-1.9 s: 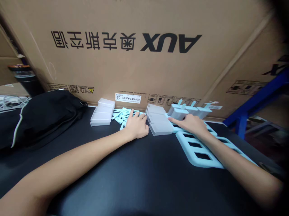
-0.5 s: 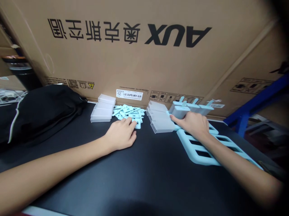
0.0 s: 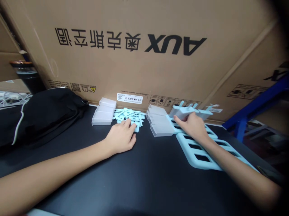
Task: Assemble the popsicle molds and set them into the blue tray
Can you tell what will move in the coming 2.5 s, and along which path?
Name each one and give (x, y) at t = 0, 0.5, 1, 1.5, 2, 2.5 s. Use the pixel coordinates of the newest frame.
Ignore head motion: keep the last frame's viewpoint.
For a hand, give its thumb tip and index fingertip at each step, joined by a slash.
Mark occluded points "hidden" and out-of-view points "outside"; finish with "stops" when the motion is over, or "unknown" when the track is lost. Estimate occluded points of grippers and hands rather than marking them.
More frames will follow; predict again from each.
translucent popsicle mold: (182, 115) (171, 104) (148, 102) (140, 102) (165, 113) (162, 115)
blue popsicle lid with stick: (187, 110) (167, 98) (144, 101) hidden hidden hidden
left hand: (135, 134)/(133, 131) (135, 136)/(133, 137) stops
right hand: (175, 117)/(183, 117) (168, 109)/(169, 106) (139, 108)/(148, 99) (134, 107)/(141, 99) (162, 118)/(160, 108) (163, 121)/(159, 112)

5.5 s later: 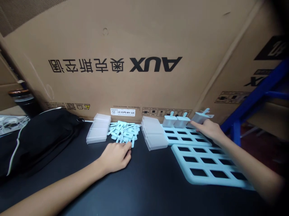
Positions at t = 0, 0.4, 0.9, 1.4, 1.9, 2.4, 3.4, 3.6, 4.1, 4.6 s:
translucent popsicle mold: (199, 119) (196, 115) (141, 118) (128, 122) (156, 129) (162, 136) (158, 138) stops
translucent popsicle mold: (181, 124) (181, 124) (181, 124) (181, 124) (181, 124) (181, 124) (181, 124) (181, 124) (182, 124) (166, 122)
blue popsicle lid with stick: (203, 115) (202, 108) (136, 118) (123, 125) hidden hidden hidden hidden hidden hidden
blue popsicle lid with stick: (183, 118) (183, 118) (183, 118) (183, 118) (183, 118) (183, 118) (183, 118) (183, 118) (184, 118) (166, 118)
left hand: (129, 151)/(128, 151) (129, 152)/(128, 152) (131, 154)/(129, 154) (133, 157)/(130, 157) (135, 157)/(133, 156) (144, 158)/(146, 153) (142, 157)/(145, 153) (141, 156)/(139, 154) (138, 158)/(135, 158) (127, 168)/(127, 170)
right hand: (190, 120)/(196, 125) (187, 119)/(191, 120) (136, 128)/(141, 114) (120, 131)/(128, 118) (155, 136)/(151, 121) (159, 145)/(156, 132) (180, 123)/(187, 119) (174, 126)/(182, 126) (174, 124)/(182, 127) unknown

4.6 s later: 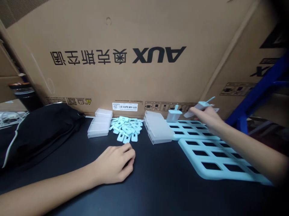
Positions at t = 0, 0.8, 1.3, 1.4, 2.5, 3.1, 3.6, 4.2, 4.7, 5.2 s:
translucent popsicle mold: (170, 115) (139, 111) (118, 112) (105, 115) (100, 118) stops
translucent popsicle mold: (173, 118) (173, 118) (173, 118) (173, 118) (173, 118) (173, 118) (172, 116) (171, 106) (137, 110) (128, 116)
blue popsicle lid with stick: (171, 111) (134, 110) hidden hidden hidden hidden hidden hidden hidden hidden
blue popsicle lid with stick: (175, 112) (175, 112) (175, 112) (175, 112) (175, 112) (175, 112) (173, 110) (171, 99) (134, 109) (124, 122)
left hand: (130, 161)/(130, 163) (126, 154)/(127, 153) stops

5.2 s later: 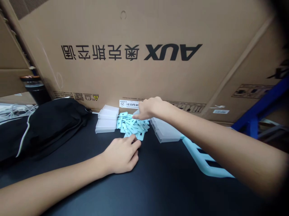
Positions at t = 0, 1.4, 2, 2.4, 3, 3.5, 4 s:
small stack of translucent molds: (107, 121) (107, 121) (117, 120) (119, 121) (119, 121) (119, 119) (120, 122)
large stack of translucent molds: (165, 131) (165, 131) (160, 125) (150, 127) (146, 128) (152, 131) (150, 126)
translucent popsicle mold: hidden hidden hidden (139, 139) (143, 161) (140, 150) (136, 142)
left hand: (136, 151)/(136, 149) (106, 133)/(96, 105) (116, 132)/(112, 113) (123, 134)/(124, 118) (118, 135)/(118, 115) (115, 116)/(112, 109) (115, 125)/(117, 113)
right hand: (132, 115)/(138, 108) (169, 142)/(176, 114) (160, 140)/(160, 119) (150, 137)/(150, 121) (156, 138)/(148, 118) (147, 160)/(149, 152) (141, 154)/(143, 142)

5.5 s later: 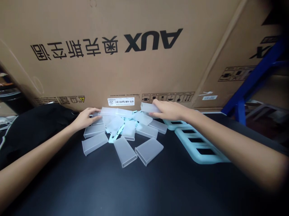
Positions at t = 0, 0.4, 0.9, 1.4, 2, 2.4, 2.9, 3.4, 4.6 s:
translucent popsicle mold: (125, 151) (125, 151) (128, 151) (124, 143) (117, 147) stops
translucent popsicle mold: (149, 108) (132, 110) (128, 110) (133, 115) (138, 117) (165, 115) (184, 116) (188, 124) (187, 150)
blue slotted mold lid: hidden hidden hidden hidden hidden hidden (127, 127) (131, 124) (177, 164)
left hand: (101, 116)/(101, 112) (95, 113)/(93, 113) (126, 164)/(132, 149) (123, 153)/(125, 146) (112, 164)/(118, 153) (93, 165)/(102, 150) (128, 133)/(126, 127) (134, 130)/(132, 123) (168, 185)/(162, 165)
right hand: (150, 114)/(155, 109) (133, 113)/(138, 108) (129, 113)/(134, 104) (137, 129)/(132, 125) (142, 126)/(143, 117) (160, 116)/(170, 116) (179, 122)/(192, 121) (182, 129)/(182, 122) (189, 152)/(173, 134)

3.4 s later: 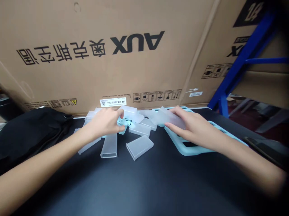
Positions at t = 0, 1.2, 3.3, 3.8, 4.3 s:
translucent popsicle mold: (172, 119) (171, 142) (161, 168) (155, 173) (149, 174)
blue slotted mold lid: (122, 123) (163, 156) (158, 178) (149, 177) (144, 183)
left hand: (125, 128)/(122, 121) (155, 176)/(151, 159) (159, 185)/(145, 162) (152, 184)/(142, 168) (147, 189)/(135, 172)
right hand: (167, 124)/(168, 117) (173, 144)/(159, 129) (170, 169)/(149, 162) (169, 180)/(153, 178) (156, 193)/(139, 175)

